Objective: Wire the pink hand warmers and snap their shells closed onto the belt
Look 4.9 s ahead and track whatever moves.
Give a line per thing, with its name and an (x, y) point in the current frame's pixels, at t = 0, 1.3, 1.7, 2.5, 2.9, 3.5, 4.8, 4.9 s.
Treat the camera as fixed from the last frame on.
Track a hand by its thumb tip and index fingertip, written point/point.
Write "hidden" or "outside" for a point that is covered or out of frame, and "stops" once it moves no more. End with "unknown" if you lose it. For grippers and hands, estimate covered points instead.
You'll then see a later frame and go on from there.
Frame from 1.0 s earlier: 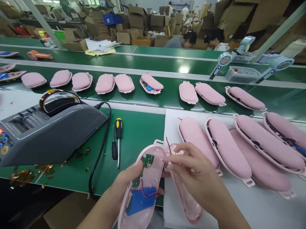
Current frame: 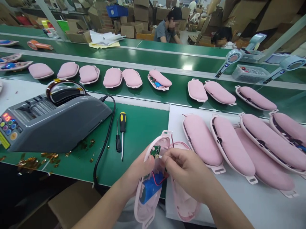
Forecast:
pink hand warmer: (157, 179) (162, 173) (159, 181) (160, 185) (161, 181) (166, 175) (158, 181) (158, 181)
left hand: (156, 156)/(171, 140) (153, 147)/(164, 141) (158, 153)/(167, 137) (156, 159)/(170, 142) (161, 168)/(170, 138) (157, 148)/(163, 140) (144, 158)/(153, 135) (142, 158)/(154, 139)
right hand: (165, 160)/(170, 172) (178, 133)/(176, 133) (170, 159)/(165, 153) (168, 162)/(170, 173) (168, 161)/(171, 172) (192, 184)/(198, 164) (179, 195)/(177, 174) (181, 198)/(177, 177)

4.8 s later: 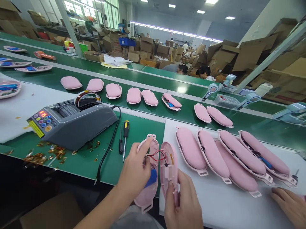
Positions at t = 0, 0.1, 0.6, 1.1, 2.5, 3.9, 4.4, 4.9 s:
pink hand warmer: (156, 173) (156, 174) (154, 173) (155, 169) (151, 169) (159, 173) (164, 170) (164, 166)
left hand: (145, 156)/(153, 137) (144, 156)/(155, 141) (152, 152)/(154, 162) (150, 156)/(145, 135) (152, 199)/(162, 144) (152, 177)/(159, 161) (147, 166)/(155, 160) (156, 164)/(158, 160)
right hand: (172, 183)/(170, 168) (173, 184)/(171, 171) (164, 173)/(163, 162) (158, 167)/(160, 155) (210, 145)/(185, 144) (159, 175)/(158, 166) (165, 170)/(170, 158) (171, 168)/(171, 163)

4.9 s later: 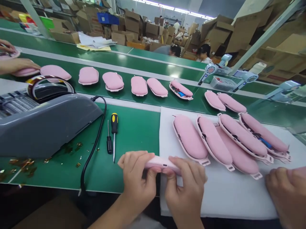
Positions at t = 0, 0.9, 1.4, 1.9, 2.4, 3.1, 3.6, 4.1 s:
pink hand warmer: (162, 165) (165, 141) (186, 86) (184, 95) stops
pink hand warmer: (157, 88) (157, 88) (154, 96) (150, 105) (142, 168) (138, 180) (144, 182) (151, 183)
left hand: (151, 165)/(154, 160) (161, 131)/(164, 129) unknown
right hand: (170, 168)/(169, 162) (182, 141)/(173, 137) (186, 80)/(188, 81) (151, 101)/(160, 70) (176, 159)/(163, 149) (179, 203)/(174, 180) (169, 168)/(164, 170) (164, 166)/(164, 176)

